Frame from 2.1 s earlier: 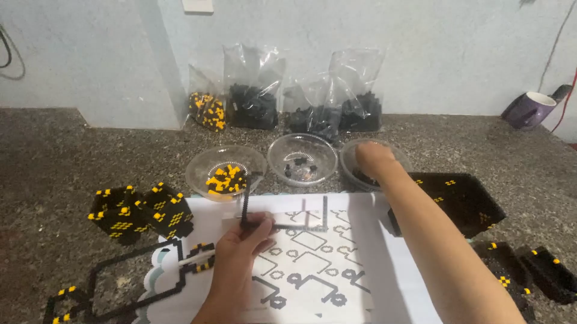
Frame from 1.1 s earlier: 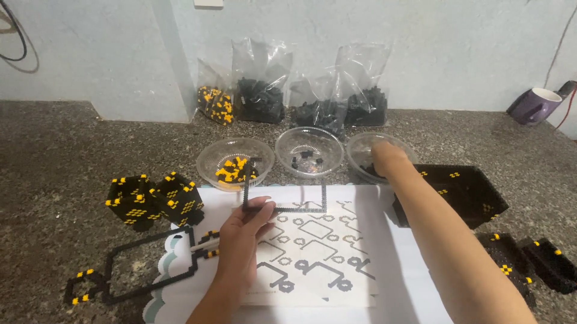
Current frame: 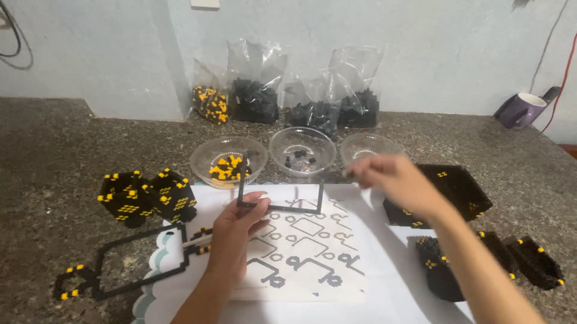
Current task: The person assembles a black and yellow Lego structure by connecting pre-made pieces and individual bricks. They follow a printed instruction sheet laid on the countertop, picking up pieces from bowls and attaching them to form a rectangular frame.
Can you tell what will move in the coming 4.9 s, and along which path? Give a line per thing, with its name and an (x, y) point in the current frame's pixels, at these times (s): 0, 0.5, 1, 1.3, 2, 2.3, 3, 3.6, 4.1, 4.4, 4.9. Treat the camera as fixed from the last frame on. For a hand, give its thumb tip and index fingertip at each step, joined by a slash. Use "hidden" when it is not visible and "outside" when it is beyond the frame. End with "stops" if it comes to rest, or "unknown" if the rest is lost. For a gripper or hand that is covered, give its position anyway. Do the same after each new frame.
black U-shaped brick frame: (279, 208) (298, 227) (309, 235) (307, 235) (308, 234) (308, 234) (308, 234) (308, 235) (308, 234) (305, 230) (275, 238)
small black brick: (347, 173) (352, 214) (359, 212) (357, 212) (357, 213) (357, 213) (357, 214) (357, 214) (358, 213) (357, 212) (338, 226)
left hand: (265, 203)/(263, 197) (283, 218)/(282, 206) (295, 223)/(292, 212) (294, 222)/(290, 211) (294, 224)/(292, 213) (294, 223)/(291, 216) (294, 224)/(291, 216) (295, 225)/(291, 216) (294, 224)/(291, 217) (292, 220)/(286, 202) (332, 253)/(328, 232)
right hand: (359, 171)/(346, 178) (361, 212)/(352, 211) (363, 215)/(356, 208) (362, 216)/(353, 210) (363, 216)/(353, 209) (363, 216)/(354, 209) (362, 215)/(353, 209) (361, 216)/(354, 209) (364, 215)/(354, 207) (357, 227)/(356, 206) (336, 243)/(336, 221)

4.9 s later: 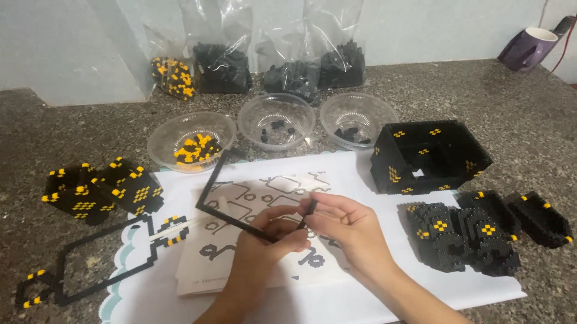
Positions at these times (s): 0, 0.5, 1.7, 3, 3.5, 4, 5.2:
black U-shaped brick frame: (239, 224) (214, 222) (228, 220) (232, 213) (229, 213) (230, 213) (236, 212)
left hand: (305, 235)/(300, 211) (282, 217)/(280, 208) (301, 231)/(300, 225) (300, 230)/(302, 225) (298, 228)/(300, 222) (299, 227)/(301, 225) (300, 232)/(299, 230)
right hand: (310, 222)/(311, 198) (303, 230)/(299, 237) (318, 209)/(315, 196) (318, 211)/(314, 203) (309, 220)/(308, 199) (310, 219)/(310, 200) (307, 224)/(307, 209)

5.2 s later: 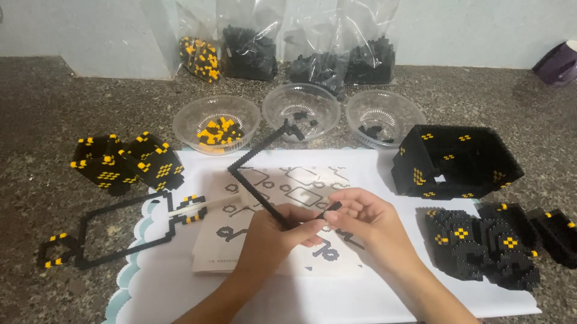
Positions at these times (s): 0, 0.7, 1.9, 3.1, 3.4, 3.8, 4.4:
black U-shaped brick frame: (259, 197) (291, 246) (289, 258) (290, 258) (289, 259) (290, 257) (267, 256)
small white plastic hammer: (205, 205) (238, 193) (313, 202) (314, 216) (318, 207) (316, 219) (229, 145)
left hand: (322, 224)/(319, 221) (230, 199)/(234, 182) (301, 211)/(306, 211) (297, 221)/(306, 215) (306, 214)/(311, 219) (299, 225)/(311, 219) (224, 155)/(235, 147)
right hand: (328, 217)/(329, 202) (341, 216)/(334, 202) (307, 256)/(307, 196) (308, 256)/(308, 194) (308, 256)/(309, 198) (310, 256)/(309, 195) (303, 263)/(304, 196)

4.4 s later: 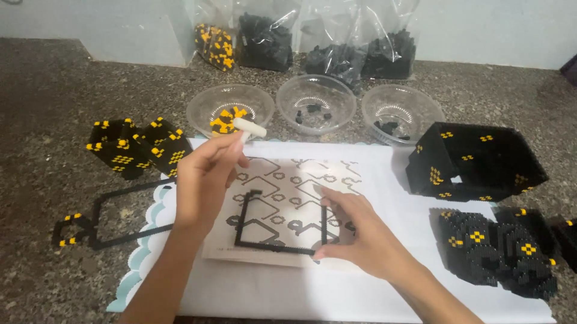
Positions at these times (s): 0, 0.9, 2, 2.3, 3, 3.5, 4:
black U-shaped brick frame: (278, 248) (288, 228) (296, 252) stops
small white plastic hammer: (246, 133) (242, 130) (327, 218) (325, 225) (334, 219) (324, 229) (324, 215)
left hand: (240, 144)/(250, 136) (231, 141)/(240, 132) (311, 221)/(313, 234) (313, 226)/(322, 225) (317, 224)/(328, 221) (317, 226)/(276, 234) (310, 219)/(321, 215)
right hand: (313, 257)/(317, 189) (322, 238)/(334, 185) (321, 262)/(331, 176) (322, 262)/(330, 177) stops

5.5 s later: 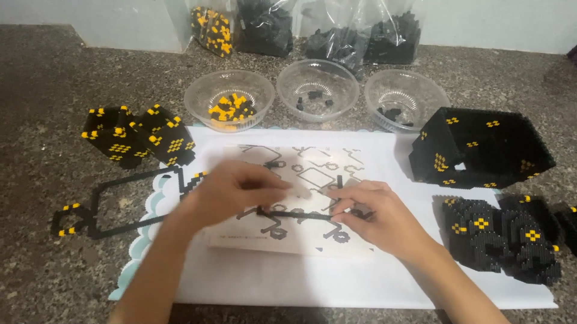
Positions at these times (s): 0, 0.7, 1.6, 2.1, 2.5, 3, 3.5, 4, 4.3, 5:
black U-shaped brick frame: (298, 215) (297, 216) (316, 190) (320, 178) (317, 177) (321, 167) (320, 168) (319, 169) (318, 172) (333, 174)
small white plastic hammer: (298, 190) (246, 170) (199, 180) stops
left hand: (283, 194)/(287, 194) (240, 174)/(248, 175) (279, 161)/(280, 147) (271, 148)/(277, 137) (269, 146)/(278, 138) (287, 167)/(291, 159) (288, 167)/(291, 161) (288, 167)/(291, 162) (286, 166)/(289, 162) (272, 149)/(286, 151)
right hand: (331, 217)/(328, 212) (337, 215)/(324, 198) (364, 190)/(358, 190) (382, 163)/(370, 159) (371, 179)/(367, 168) (376, 174)/(368, 169) (374, 174)/(366, 170) (374, 175)/(365, 171) (371, 179)/(363, 174) (389, 165)/(377, 164)

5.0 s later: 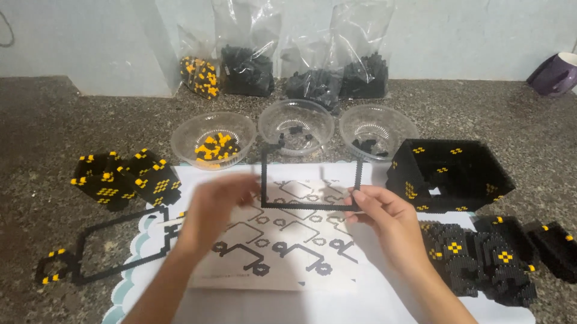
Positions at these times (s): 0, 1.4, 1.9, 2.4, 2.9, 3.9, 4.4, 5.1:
black U-shaped brick frame: (308, 207) (297, 243) (277, 257) (286, 261) (283, 263) (277, 264) (271, 269) (279, 279)
small white plastic hammer: (177, 221) (177, 221) (177, 221) (177, 221) (177, 221) (177, 221) (208, 216) (279, 199)
small black brick: hidden (271, 166) (300, 199) (314, 210) (311, 212) hidden hidden hidden
left hand: (249, 187)/(263, 188) (269, 177)/(268, 170) (295, 204)/(299, 195) (310, 212)/(312, 206) (305, 213)/(310, 208) (299, 219)/(309, 200) (211, 219)/(202, 208) (298, 224)/(290, 212)
right hand: (359, 196)/(349, 195) (338, 222)/(330, 207) (317, 233)/(311, 220) (322, 232)/(312, 223) (320, 234)/(311, 226) (316, 237)/(312, 222) (326, 238)/(328, 232) (301, 259)/(294, 218)

